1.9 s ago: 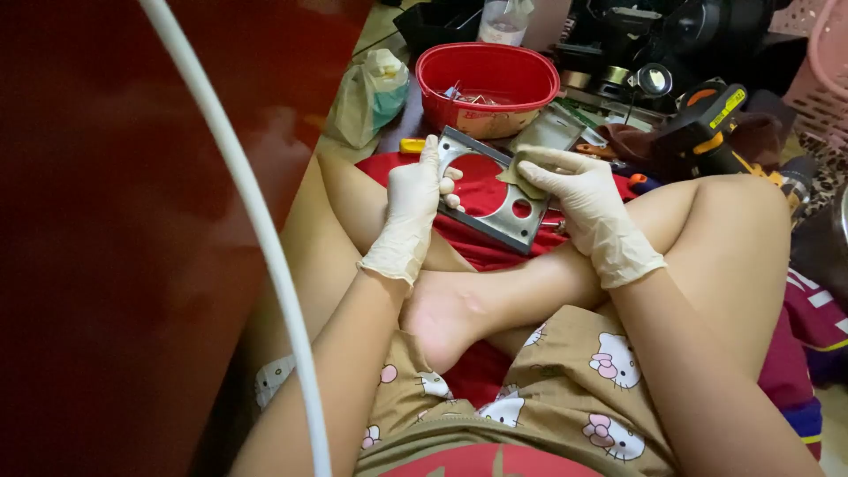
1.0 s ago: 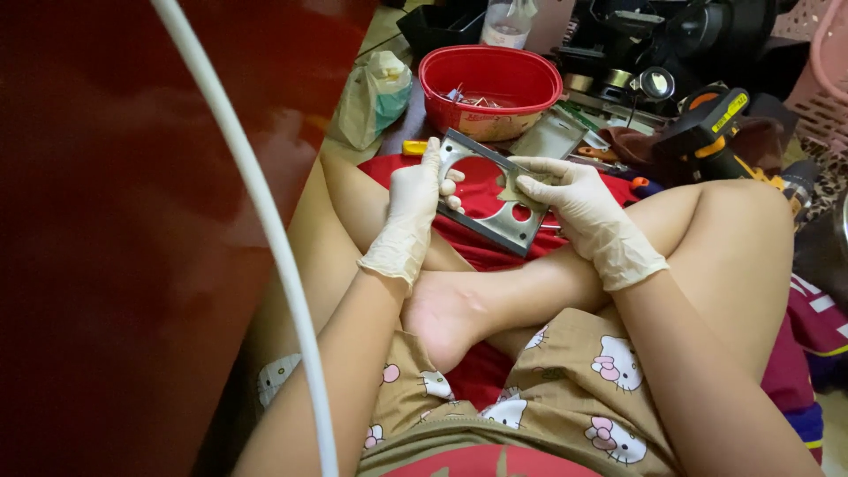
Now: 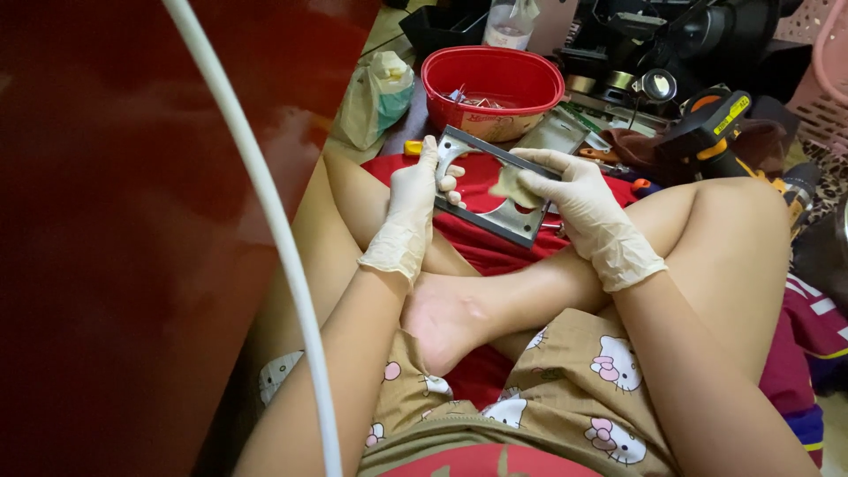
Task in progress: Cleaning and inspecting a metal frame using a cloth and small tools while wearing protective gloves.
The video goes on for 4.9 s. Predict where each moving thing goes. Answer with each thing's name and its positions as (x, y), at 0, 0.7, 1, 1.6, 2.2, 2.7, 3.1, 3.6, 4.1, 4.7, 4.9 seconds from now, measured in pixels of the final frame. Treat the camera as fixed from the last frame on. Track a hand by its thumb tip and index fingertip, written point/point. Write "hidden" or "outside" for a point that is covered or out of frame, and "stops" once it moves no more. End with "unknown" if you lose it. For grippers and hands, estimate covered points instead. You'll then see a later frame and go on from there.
gray rectangular frame with round holes: (490, 187) (488, 185) (487, 186) (481, 173) (479, 174) (481, 172) (481, 170) (480, 171) (483, 179) stops
small olive-green cloth: (515, 187) (510, 194) (500, 203) (505, 193) (500, 203) (499, 196) (505, 177) (529, 160) (532, 149) stops
left hand: (421, 132)/(453, 169) (415, 131)/(452, 168) (415, 131)/(450, 168) (409, 132)/(446, 163) (402, 136)/(441, 164) (405, 133)/(442, 161) (405, 133)/(441, 159) (407, 133)/(443, 159) (412, 131)/(449, 163) (414, 131)/(451, 164) (420, 131)/(454, 166)
right hand: (511, 174)/(513, 151) (507, 185)/(510, 150) (498, 196)/(507, 153) (506, 188)/(530, 149) (503, 192)/(516, 162) (505, 184)/(515, 158) (494, 200)/(512, 158) (508, 168)/(513, 161) (508, 159)/(526, 150) (518, 158)/(530, 153) (517, 162)/(529, 161)

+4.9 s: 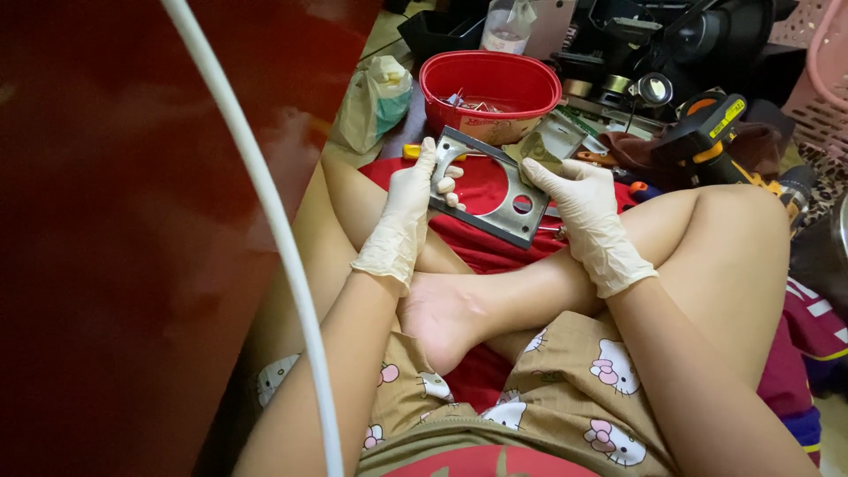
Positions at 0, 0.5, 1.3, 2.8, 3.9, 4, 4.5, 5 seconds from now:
gray rectangular frame with round holes: (488, 187) (484, 185) (487, 189) (493, 198) (493, 197) (490, 198) (502, 229) (500, 248)
small olive-green cloth: (529, 151) (536, 155) (534, 154) (521, 157) (540, 148) (567, 135) (535, 171) (534, 211)
left hand: (420, 134)/(454, 169) (414, 136)/(451, 170) (424, 138)/(448, 169) (433, 139)/(458, 180) (435, 133)/(458, 174) (435, 126)/(457, 166) (474, 138)/(458, 185) (495, 160)/(464, 199)
right hand: (517, 165)/(528, 164) (524, 161)/(528, 166) (529, 163)/(535, 173) (526, 164)/(539, 187) (550, 145)/(554, 160) (573, 134)/(571, 146) (543, 173)/(546, 188) (536, 200)/(547, 222)

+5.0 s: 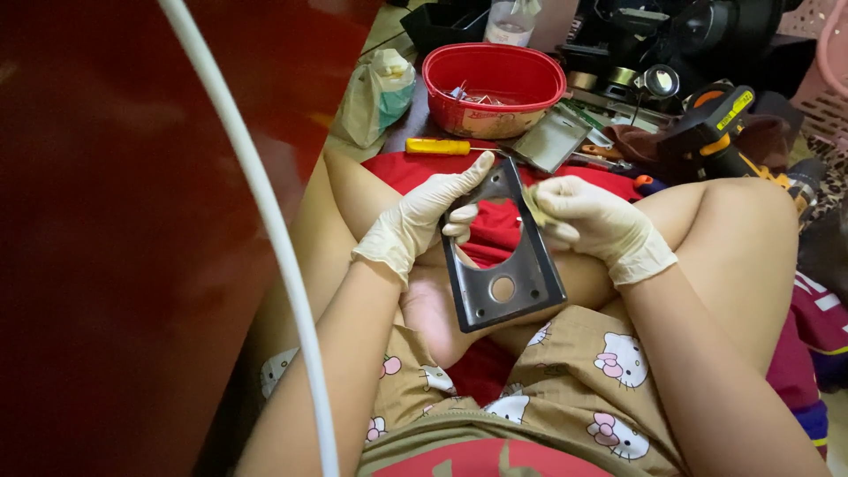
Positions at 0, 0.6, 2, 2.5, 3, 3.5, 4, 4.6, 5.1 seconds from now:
gray rectangular frame with round holes: (501, 242) (503, 245) (530, 223) (567, 186) (572, 173) (545, 174) (536, 180) (533, 181) (536, 159)
small olive-green cloth: (535, 204) (535, 206) (541, 171) (594, 155) (583, 157) (538, 196) (524, 211) (539, 200) (530, 197)
left hand: (495, 153)/(463, 192) (495, 154)/(460, 195) (497, 137)/(491, 171) (480, 107)/(510, 140) (503, 128)/(526, 158) (549, 157)/(543, 149) (540, 159)/(531, 145) (533, 159)/(527, 145) (462, 105)/(523, 121)
right hand: (537, 193)/(549, 215) (541, 191)/(549, 215) (557, 164)/(540, 182) (614, 148)/(589, 158) (601, 154)/(589, 154) (542, 183)/(544, 167) (524, 209)/(530, 183) (536, 195)/(534, 184) (532, 191)/(543, 172)

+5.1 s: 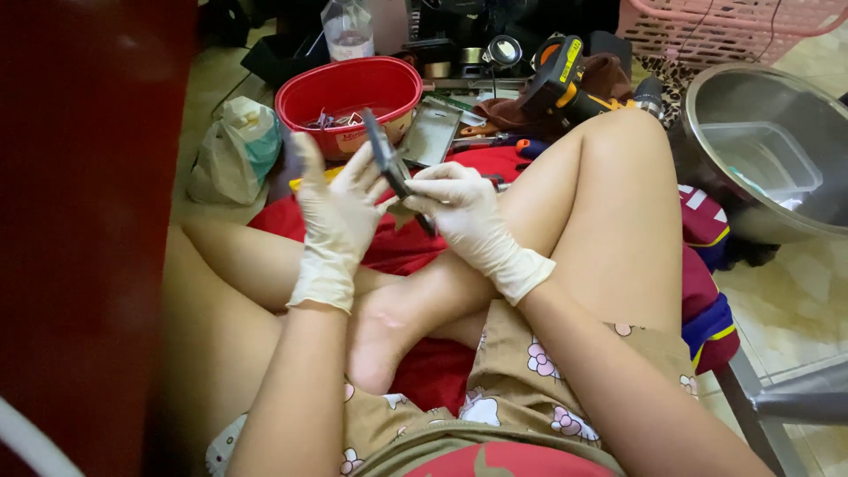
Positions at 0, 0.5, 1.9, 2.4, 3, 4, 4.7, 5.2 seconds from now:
gray rectangular frame with round holes: (395, 172) (385, 179) (420, 146) (414, 141) (418, 139) (416, 151) (400, 178) (397, 186)
small olive-green cloth: (401, 211) hidden (443, 179) (452, 179) (454, 178) (441, 181) (430, 175) (419, 181)
left hand: (298, 142)/(377, 136) (347, 148)/(372, 145) (424, 165)/(418, 169) (420, 158)/(406, 178) (426, 149)/(409, 178) (400, 154)/(408, 162) (372, 172)/(400, 172) (365, 179)/(397, 199)
right hand: (402, 204)/(405, 184) (393, 217)/(387, 194) (442, 162)/(450, 166) (433, 177)/(445, 164) (433, 170)/(444, 161) (424, 167)/(437, 180) (425, 177)/(424, 160) (426, 193)/(416, 176)

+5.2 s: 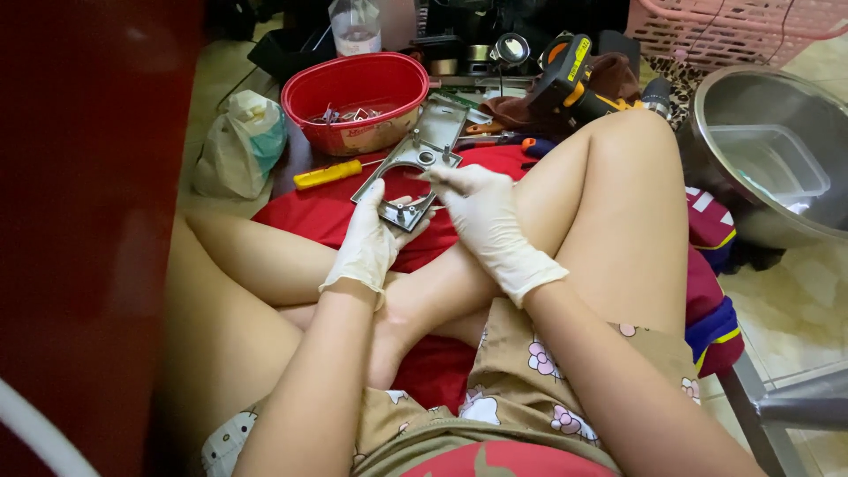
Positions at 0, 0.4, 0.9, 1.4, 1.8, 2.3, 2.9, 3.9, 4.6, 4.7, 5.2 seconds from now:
small olive-green cloth: (429, 176) (426, 194) (418, 195) (414, 199) (412, 199) (410, 200) (407, 200) (412, 199) (408, 201) (411, 198) (406, 202)
right hand: (435, 188)/(427, 171) (428, 204)/(427, 178) (419, 212)/(418, 192) (419, 215)/(418, 193) (417, 214)/(415, 193) (422, 209)/(421, 192) (420, 213)/(418, 197) (430, 201)/(425, 192) (422, 207)/(417, 199) (429, 201)/(424, 197) (419, 214)/(413, 204)

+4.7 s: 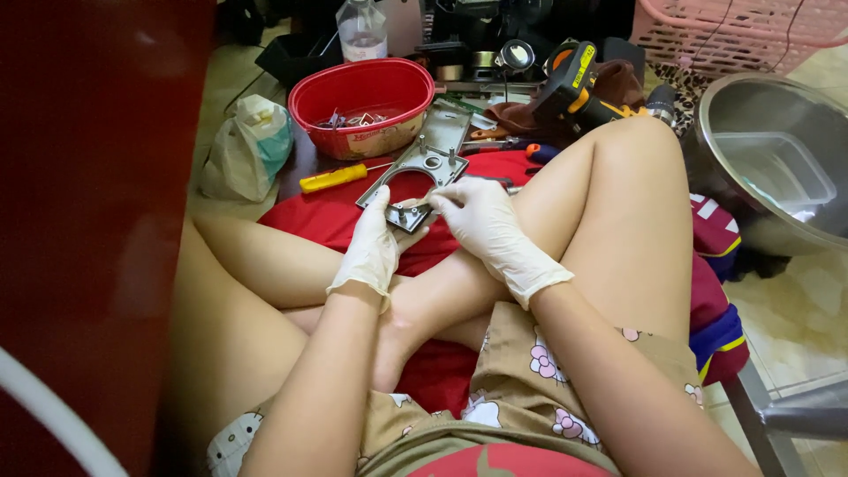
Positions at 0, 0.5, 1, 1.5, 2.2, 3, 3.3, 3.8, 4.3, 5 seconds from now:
small olive-green cloth: (416, 201) (410, 205) (415, 201) (419, 198) (433, 186) (448, 187) (450, 187) (446, 191) (446, 191) (494, 142)
left hand: (380, 183)/(413, 200) (379, 180)/(410, 197) (379, 182)/(410, 198) (379, 180)/(412, 198) (348, 193)/(398, 196) (363, 192)/(402, 198) (362, 192)/(401, 197) (361, 191)/(401, 196) (361, 190)/(401, 195) (349, 176)/(396, 177)
right hand: (433, 204)/(429, 200) (423, 217)/(418, 207) (431, 205)/(426, 197) (436, 197)/(431, 193) (430, 189)/(433, 182) (430, 188)/(447, 196) (432, 186)/(441, 195) (427, 196)/(446, 196) (431, 195)/(435, 195) (489, 155)/(509, 119)

